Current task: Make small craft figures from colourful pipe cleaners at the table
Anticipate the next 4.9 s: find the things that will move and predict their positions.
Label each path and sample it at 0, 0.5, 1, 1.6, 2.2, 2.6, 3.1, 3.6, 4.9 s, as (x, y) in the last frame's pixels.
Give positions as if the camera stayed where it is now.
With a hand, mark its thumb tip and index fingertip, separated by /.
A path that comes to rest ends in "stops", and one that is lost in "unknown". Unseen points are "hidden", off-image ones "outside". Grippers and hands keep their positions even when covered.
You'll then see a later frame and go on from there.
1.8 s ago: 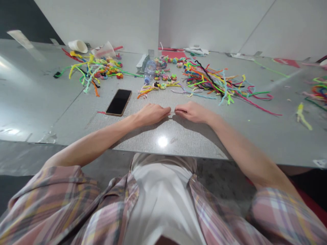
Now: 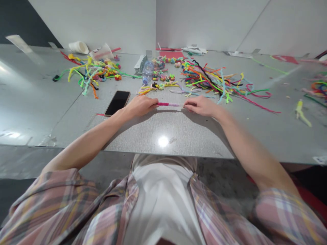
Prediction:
clear stick wrapped with magenta and lilac pipe cleaners: (168, 104) (168, 108) (168, 111) (167, 115) (153, 97) (134, 88) (129, 88) (142, 91) (146, 94)
short yellow pipe cleaner: (145, 88) (145, 88) (145, 88) (145, 88) (145, 88) (145, 88) (151, 89) (180, 87) (180, 92)
pale pink pipe cleaner: hidden hidden hidden hidden hidden hidden hidden (165, 95) (173, 89)
orange pipe cleaner: (144, 93) (144, 93) (144, 93) (144, 93) (144, 93) (144, 93) (145, 89) (150, 84) (150, 84)
black, blue and pink pipe cleaner figure with yellow tail: (155, 85) (155, 85) (155, 85) (155, 85) (155, 85) (155, 85) (157, 87) (159, 89) (161, 87)
left hand: (156, 106)/(154, 107) (158, 110)/(156, 111) (162, 112)/(156, 114) (161, 117)/(160, 118) (156, 94)/(158, 94) (128, 78)/(138, 81) (123, 80)/(132, 83) (145, 85)/(146, 87) (150, 88)/(153, 92)
right hand: (186, 107)/(185, 110) (177, 108)/(175, 110) (176, 111)/(174, 114) (172, 114)/(172, 115) (177, 101)/(176, 101) (161, 93)/(160, 96) (155, 89)/(155, 91) (179, 87)/(180, 89) (185, 98)/(182, 97)

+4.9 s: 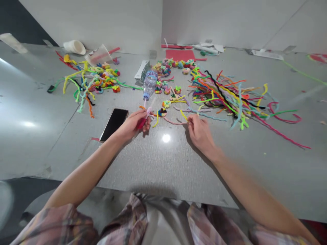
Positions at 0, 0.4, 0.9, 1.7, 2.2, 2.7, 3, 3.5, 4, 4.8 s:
clear stick wrapped with magenta and lilac pipe cleaners: (145, 119) (150, 125) (148, 122) (161, 126) (162, 128) (163, 131) (163, 131) (167, 132) (159, 144) (162, 146)
short yellow pipe cleaner: (184, 116) (179, 120) (186, 113) (171, 132) (172, 131) (171, 132) (170, 133) (170, 134) (174, 142) (171, 148)
left hand: (149, 113)/(153, 116) (154, 117)/(159, 120) (152, 116)/(157, 118) (161, 127)/(165, 129) (162, 129)/(166, 131) (164, 135)/(168, 135) (165, 132)/(168, 136) (164, 132)/(165, 137) (169, 149)/(164, 151) (168, 150)/(162, 155)
right hand: (190, 123)/(186, 122) (187, 125)/(182, 123) (193, 125)/(186, 123) (181, 141)/(175, 140) (181, 136)/(177, 134) (181, 139)/(175, 137) (180, 141)/(172, 139) (179, 142)/(172, 140) (178, 140)/(176, 141) (173, 144)/(169, 144)

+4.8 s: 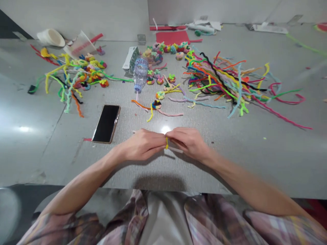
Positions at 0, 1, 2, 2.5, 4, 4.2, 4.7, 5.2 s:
clear stick wrapped with magenta and lilac pipe cleaners: (157, 141) (159, 142) (161, 135) (155, 138) (156, 132) stops
short yellow pipe cleaner: (167, 142) (169, 145) (166, 136) (166, 144) (167, 132) stops
left hand: (164, 145)/(158, 151) (162, 142)/(160, 147) (159, 135)/(158, 142) (160, 140)/(157, 143) (161, 133)/(157, 139) stops
right hand: (169, 138)/(165, 139) (168, 141)/(164, 140) (169, 137)/(165, 138) (174, 129)/(171, 131) (175, 135)/(170, 137) (173, 137)/(170, 139) (171, 135)/(172, 139) (172, 132)/(170, 135)

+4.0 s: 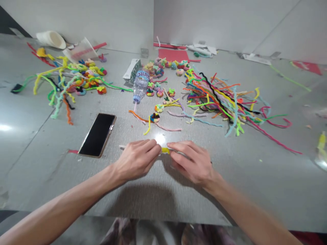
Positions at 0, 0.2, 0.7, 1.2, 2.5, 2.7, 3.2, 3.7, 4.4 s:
clear stick wrapped with magenta and lilac pipe cleaners: (153, 150) (154, 150) (154, 151) (153, 151) (154, 156) (151, 160) (155, 152) (155, 151) (149, 153)
short yellow pipe cleaner: (165, 150) (165, 151) (167, 152) (166, 152) (161, 156) (160, 159) (166, 150) (163, 151) (162, 156)
left hand: (158, 151)/(154, 157) (159, 151)/(155, 157) (159, 151)/(155, 158) (159, 152)/(156, 158) (159, 154)/(147, 164) (159, 158)/(147, 167) (161, 153)/(158, 153) (161, 152)/(157, 156) (161, 157)/(159, 159)
right hand: (174, 155)/(169, 157) (172, 157)/(168, 159) (170, 155)/(171, 159) (171, 151)/(169, 154) (167, 159)/(163, 158) (167, 162)/(161, 157) (167, 150)/(165, 155) (168, 154)/(166, 154) (168, 158)/(163, 156)

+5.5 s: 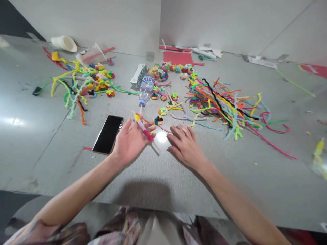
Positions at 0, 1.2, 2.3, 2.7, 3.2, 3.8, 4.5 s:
clear stick wrapped with magenta and lilac pipe cleaners: (146, 132) (162, 163) (166, 138) (163, 140) (167, 141) (168, 149) (164, 148)
short yellow pipe cleaner: (137, 118) (164, 179) hidden hidden hidden hidden (149, 140)
pale pink pipe cleaner: (167, 131) (180, 136) (179, 145) (180, 150) (179, 151) (178, 154) (179, 158)
left hand: (136, 117)/(149, 122) (168, 163)/(161, 152) (166, 138)/(172, 137) (167, 143)/(167, 143) (168, 144)/(172, 143) (172, 152)/(171, 154) (174, 158)/(168, 160)
right hand: (170, 146)/(167, 136) (186, 139)/(179, 136) (179, 147)/(181, 154) (182, 150)/(185, 160) (181, 151)/(183, 160) (179, 152)/(175, 156) (180, 152)/(178, 156)

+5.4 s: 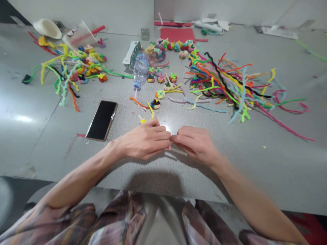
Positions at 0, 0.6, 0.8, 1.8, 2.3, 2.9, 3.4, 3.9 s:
clear stick wrapped with magenta and lilac pipe cleaners: (160, 133) (159, 129) (159, 128) (157, 125) (161, 136) (159, 128) (166, 145) (161, 144)
short yellow pipe cleaner: (143, 122) (134, 120) (133, 122) (132, 119) (142, 120) (147, 136) (153, 154) hidden
pale pink pipe cleaner: (170, 144) (170, 134) (169, 133) (168, 129) (168, 141) (168, 129) (173, 140) (168, 147)
left hand: (169, 147)/(162, 149) (169, 134)/(161, 138) (166, 131)/(160, 137) (166, 128)/(159, 131) (165, 141)/(161, 143) (167, 131)/(162, 135) (172, 141)/(162, 153) (165, 148)/(158, 152)
right hand: (173, 143)/(172, 144) (175, 139)/(172, 141) (174, 141)/(170, 141) (173, 137)/(169, 138) (172, 135)/(170, 139) (174, 136)/(168, 137) (179, 146)/(174, 146) (169, 144)/(172, 147)

